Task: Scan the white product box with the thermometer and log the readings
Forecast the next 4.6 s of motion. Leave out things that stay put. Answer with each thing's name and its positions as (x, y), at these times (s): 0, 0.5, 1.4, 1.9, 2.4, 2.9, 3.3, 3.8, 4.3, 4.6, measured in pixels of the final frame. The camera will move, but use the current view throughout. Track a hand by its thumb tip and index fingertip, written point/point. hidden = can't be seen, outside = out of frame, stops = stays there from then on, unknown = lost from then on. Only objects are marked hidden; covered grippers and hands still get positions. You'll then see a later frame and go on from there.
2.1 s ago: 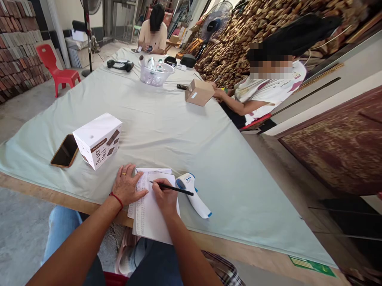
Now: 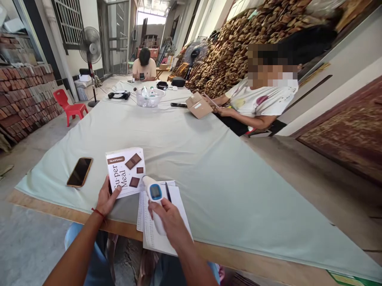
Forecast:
white Super Meal product box: (126, 172) (127, 171) (126, 171) (126, 172) (117, 168) (106, 164) stops
white and blue infrared thermometer: (156, 202) (140, 200) (140, 200) (146, 203) (210, 208) (213, 207) (218, 215) stops
black pen: (168, 195) (168, 195) (168, 195) (168, 195) (168, 195) (168, 195) (168, 195) (171, 200) (181, 201) (177, 202)
right hand: (150, 202)/(151, 209) (134, 197)/(137, 207) (135, 197)/(134, 204) (139, 204)/(137, 205) (200, 207)/(198, 205) (209, 209)/(214, 203) (178, 196)/(179, 194) (167, 193)/(164, 188) (161, 197)/(161, 197) (160, 198)/(159, 199)

